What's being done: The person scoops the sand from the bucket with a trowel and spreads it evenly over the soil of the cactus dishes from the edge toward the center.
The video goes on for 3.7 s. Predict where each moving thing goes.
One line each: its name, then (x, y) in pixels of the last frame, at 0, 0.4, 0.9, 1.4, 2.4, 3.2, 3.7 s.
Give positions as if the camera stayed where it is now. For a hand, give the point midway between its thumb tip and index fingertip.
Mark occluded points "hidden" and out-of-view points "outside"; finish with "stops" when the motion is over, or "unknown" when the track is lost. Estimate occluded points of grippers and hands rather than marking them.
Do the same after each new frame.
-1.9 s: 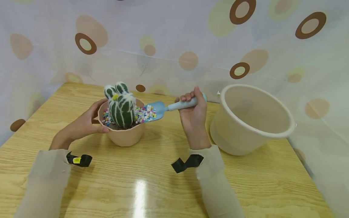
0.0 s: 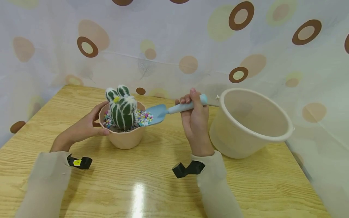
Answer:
light blue trowel: (170, 111) (168, 111) (167, 111) (164, 110) (161, 110) (165, 109) hidden
right hand: (194, 95) (190, 96) (189, 96) (182, 96) (176, 96) (183, 96) unknown

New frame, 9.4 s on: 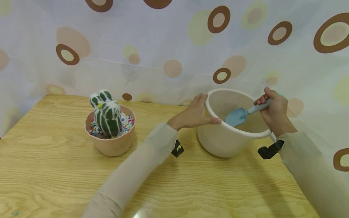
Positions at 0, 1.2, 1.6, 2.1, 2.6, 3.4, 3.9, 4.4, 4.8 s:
light blue trowel: (251, 111) (250, 114) (246, 117) (244, 119) (234, 116) (238, 111) (242, 112) (245, 110) (246, 108)
right hand: (267, 93) (248, 101) (246, 103) (240, 104) (237, 100) (266, 99) (275, 102) (279, 105) (283, 105)

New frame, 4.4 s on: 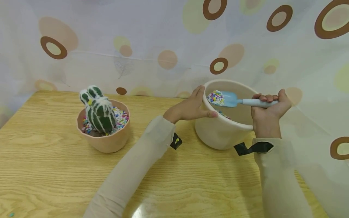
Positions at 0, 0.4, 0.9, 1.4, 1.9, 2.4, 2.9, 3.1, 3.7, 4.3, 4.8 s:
light blue trowel: (243, 102) (244, 100) (245, 103) (246, 101) (248, 103) (247, 104) (246, 103) (247, 101) (248, 99) (237, 95) (221, 94)
left hand: (213, 99) (213, 99) (213, 100) (213, 100) (213, 99) (212, 99) (212, 99) (212, 99) (207, 96) (192, 93) (178, 92)
right hand: (278, 96) (282, 96) (283, 96) (285, 96) (287, 97) (286, 96) (283, 96) (284, 97) (285, 97) (275, 92) (258, 88)

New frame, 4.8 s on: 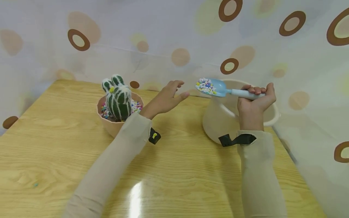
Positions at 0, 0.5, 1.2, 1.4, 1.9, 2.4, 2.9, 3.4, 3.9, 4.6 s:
light blue trowel: (231, 92) (220, 89) (204, 89) (200, 89) (192, 91) (185, 95) (177, 101) (170, 107) (169, 108) hidden
left hand: (190, 89) (183, 94) (174, 103) (171, 108) (164, 119) (149, 125) (126, 128) (109, 111) (112, 104) unknown
right hand: (267, 88) (256, 84) (238, 81) (233, 81) (225, 83) (218, 87) (210, 92) (202, 96) (200, 98) unknown

